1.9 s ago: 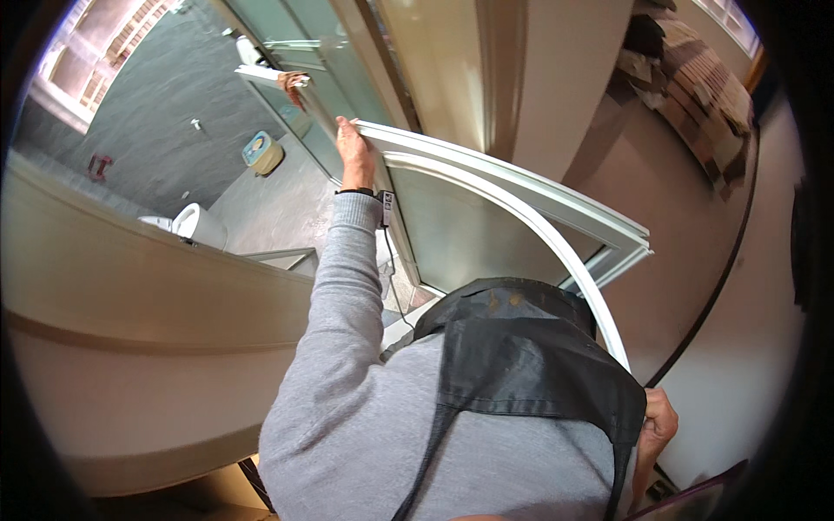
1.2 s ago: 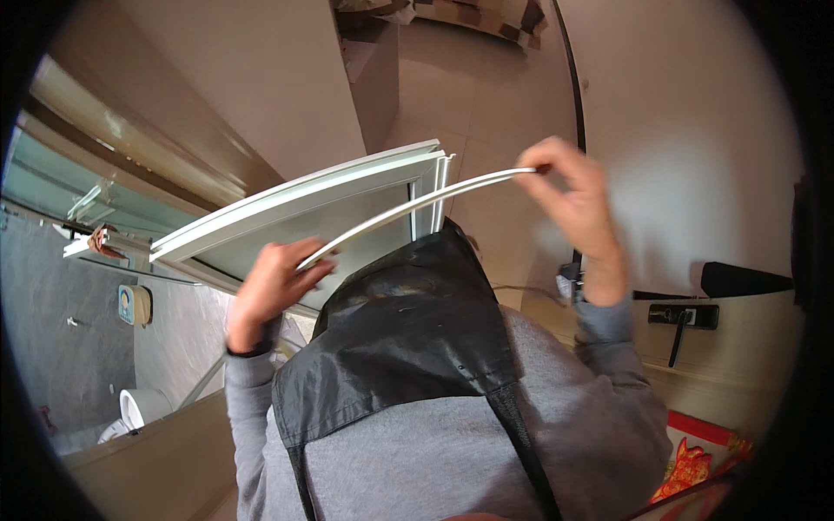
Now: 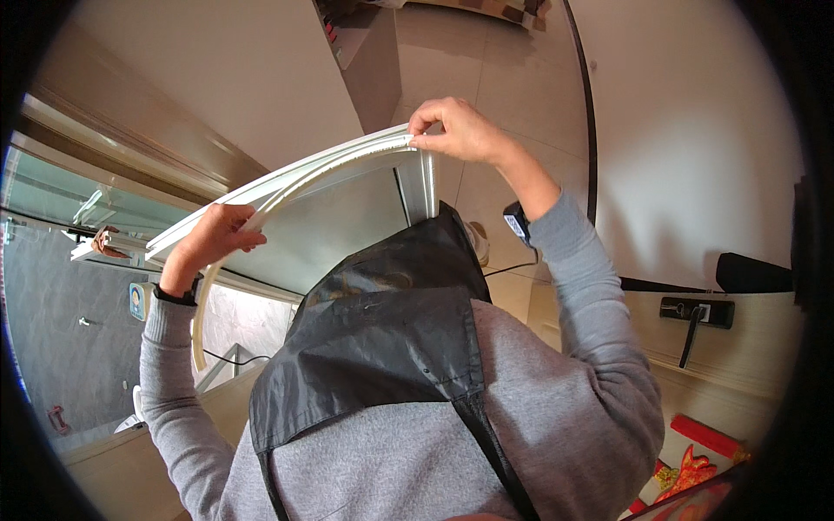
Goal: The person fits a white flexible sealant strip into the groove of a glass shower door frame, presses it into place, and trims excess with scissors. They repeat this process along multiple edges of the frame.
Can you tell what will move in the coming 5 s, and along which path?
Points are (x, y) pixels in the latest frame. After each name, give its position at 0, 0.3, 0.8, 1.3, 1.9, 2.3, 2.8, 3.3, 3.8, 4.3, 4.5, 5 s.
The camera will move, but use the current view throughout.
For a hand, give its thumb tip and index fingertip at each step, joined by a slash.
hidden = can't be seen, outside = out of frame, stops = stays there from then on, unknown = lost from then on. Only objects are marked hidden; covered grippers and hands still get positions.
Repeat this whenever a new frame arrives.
white flexible sealant strip: (297, 181) (325, 191) (339, 210) (339, 204) (339, 204) (339, 201) (339, 200) (339, 198) (336, 193) (327, 198) (324, 204) (328, 210)
left hand: (262, 239)/(256, 236) (271, 252)/(257, 242) (275, 273)/(265, 256) (269, 263)/(263, 243) (273, 263)/(267, 246) (274, 260)/(267, 243) (276, 261)/(267, 245) (275, 258)/(267, 242) (268, 249)/(260, 234) (264, 250)/(256, 225) (266, 255)/(255, 231) (268, 253)/(261, 238)
right hand: (415, 141)/(418, 136) (424, 168)/(430, 161) (428, 175)/(424, 163) (429, 174)/(428, 161) (430, 171)/(426, 159) (430, 170)/(428, 157) (429, 167)/(427, 157) (428, 164)/(428, 154) (427, 161)/(428, 152) (427, 167)/(424, 152) (434, 170)/(427, 153) (443, 173)/(433, 154)

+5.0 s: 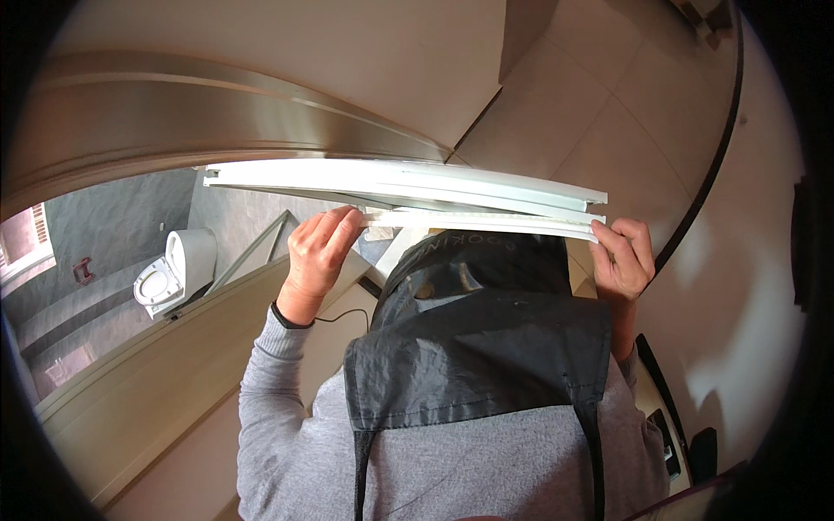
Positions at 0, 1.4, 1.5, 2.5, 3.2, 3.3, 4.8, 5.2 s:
white flexible sealant strip: (453, 220) (453, 252) (456, 255) (462, 224) (428, 207) (429, 206) (431, 199) (432, 199)
left hand: (361, 227)/(358, 214) (334, 242)/(334, 229) (334, 242)/(335, 229) (337, 245)/(332, 236) (321, 252)/(320, 241) (321, 253)/(321, 242) (312, 236)/(311, 229) (311, 234)/(309, 228)
right hand: (589, 237)/(596, 225) (559, 267)/(560, 250) (565, 279)/(567, 259) (567, 248)/(580, 241) (550, 223)/(541, 210) (549, 222)/(540, 209) (557, 207)/(545, 194) (558, 207)/(549, 195)

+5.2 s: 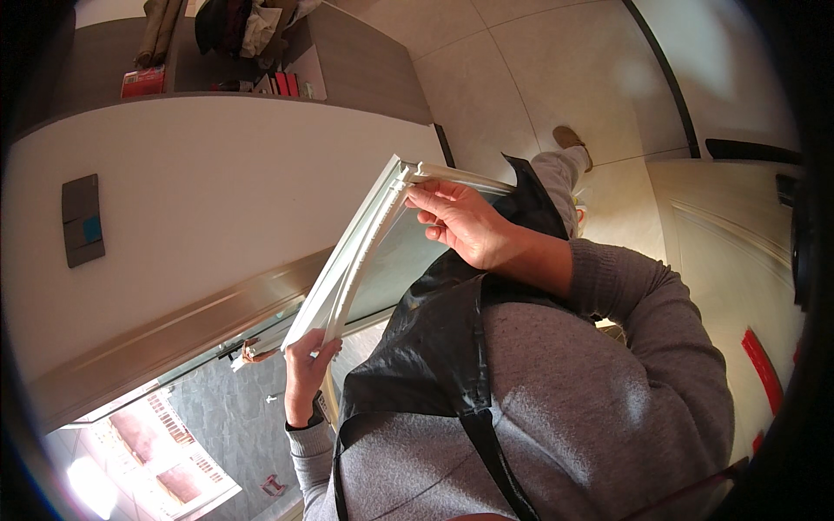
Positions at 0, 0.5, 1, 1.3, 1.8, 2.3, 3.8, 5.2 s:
white flexible sealant strip: (356, 270) (355, 269) (355, 266) (356, 266) (355, 266) (358, 254) (361, 272) (345, 291)
white-framed glass shower door: (391, 267) (391, 267) (391, 267) (391, 267) (391, 267) (391, 267) (395, 271) (392, 284)
left hand: (336, 342)/(334, 339) (335, 341)/(333, 337) (334, 339)/(332, 334) (334, 337)/(331, 332) (334, 336)/(331, 332) (331, 319)/(330, 314) (348, 306)/(339, 307) (351, 301)/(340, 306)
right hand: (411, 191)/(403, 191) (410, 190)/(403, 191) (413, 188)/(405, 192) (413, 188)/(405, 192) (411, 186)/(406, 194) (415, 185)/(428, 188) (412, 210)/(394, 205) (353, 278)/(343, 280)

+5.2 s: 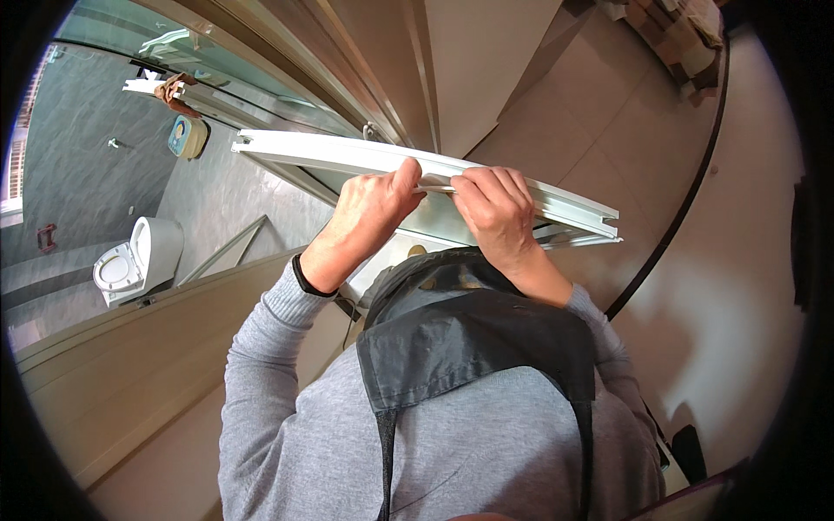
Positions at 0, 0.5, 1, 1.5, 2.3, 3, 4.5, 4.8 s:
white flexible sealant strip: (437, 189) (438, 187) (383, 190) (348, 172) (363, 149) (361, 150) (360, 158) (361, 159)
white-framed glass shower door: (424, 208) (431, 209) (401, 198) stops
left hand: (418, 196)/(406, 188) (413, 198)/(407, 188) (316, 235)/(314, 216) (265, 200)/(266, 194) (275, 152)/(274, 147) (273, 155)/(272, 155) (267, 153)/(265, 157) (268, 151)/(265, 156)
right hand: (460, 192)/(462, 187) (456, 190)/(457, 182) (458, 188)/(465, 180) (477, 184)/(484, 175) (485, 186)/(493, 177) (483, 190)/(489, 180) (477, 194)/(483, 184) (476, 193)/(482, 183)

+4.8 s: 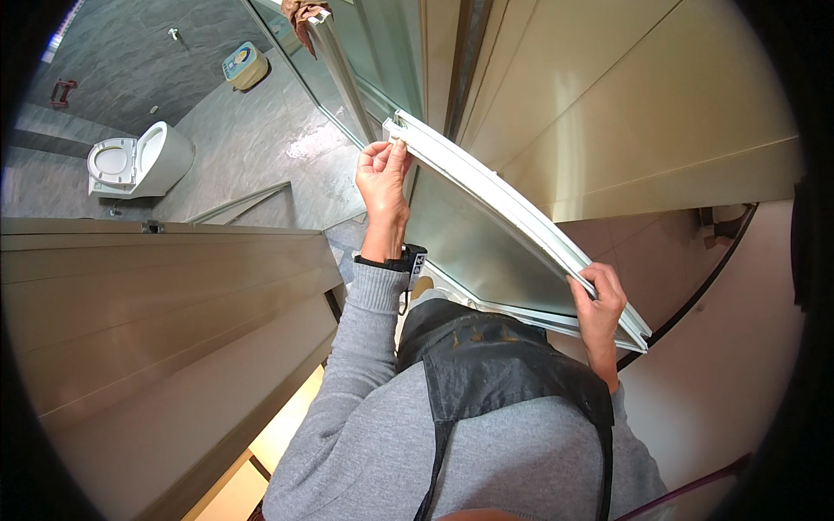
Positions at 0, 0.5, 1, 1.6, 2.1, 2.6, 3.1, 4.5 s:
white flexible sealant strip: (498, 207) (500, 203) (494, 201) (529, 219) (534, 226) (535, 224) (536, 228) (542, 222)
white-framed glass shower door: (482, 247) (482, 247) (477, 240) (480, 249) (484, 251) (489, 248) (490, 253) (507, 260)
left hand: (397, 142)/(386, 144) (402, 141)/(391, 123) (404, 137)/(400, 115) (417, 150)/(417, 120) (415, 153)/(419, 124) (422, 153)/(417, 122) (426, 150)/(417, 124) (456, 172)/(460, 160)
right hand: (572, 280)/(583, 276) (568, 274)/(583, 271) (516, 228)/(527, 217) (416, 149)/(427, 140) (419, 151)/(430, 142) (420, 152)/(431, 142) (425, 156)/(429, 140) (603, 304)/(612, 299)

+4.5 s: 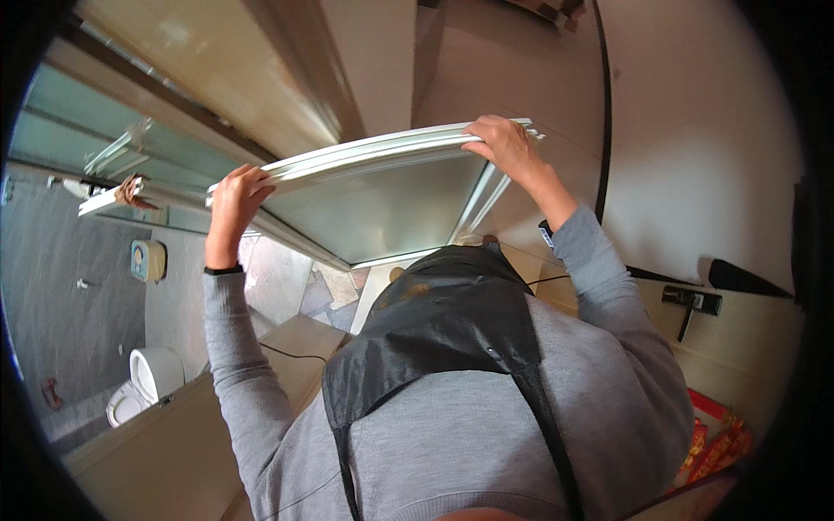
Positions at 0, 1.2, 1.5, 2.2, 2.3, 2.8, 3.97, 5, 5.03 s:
white flexible sealant strip: (378, 150) (402, 143) (397, 145) (370, 147) (371, 148) (362, 148) (314, 145) hidden hidden
white-framed glass shower door: (378, 199) (402, 199) (400, 199) (379, 201) (377, 201) (369, 206) (388, 202) (400, 222) (400, 222)
left hand: (269, 188)/(264, 179) (412, 152)/(408, 138) (407, 155)/(406, 139) (292, 183)/(290, 170) (265, 190)/(260, 180) (231, 200)/(232, 189) (231, 244)/(223, 223) (433, 345)/(427, 337) (434, 345)/(428, 337)
right hand: (467, 146)/(470, 135) (478, 145)/(484, 135) (505, 142)/(500, 129) (528, 139)/(520, 125) (526, 140)/(522, 125) (513, 139)/(516, 126) (543, 153)/(537, 138) (468, 267)/(465, 262) (467, 267)/(465, 262)

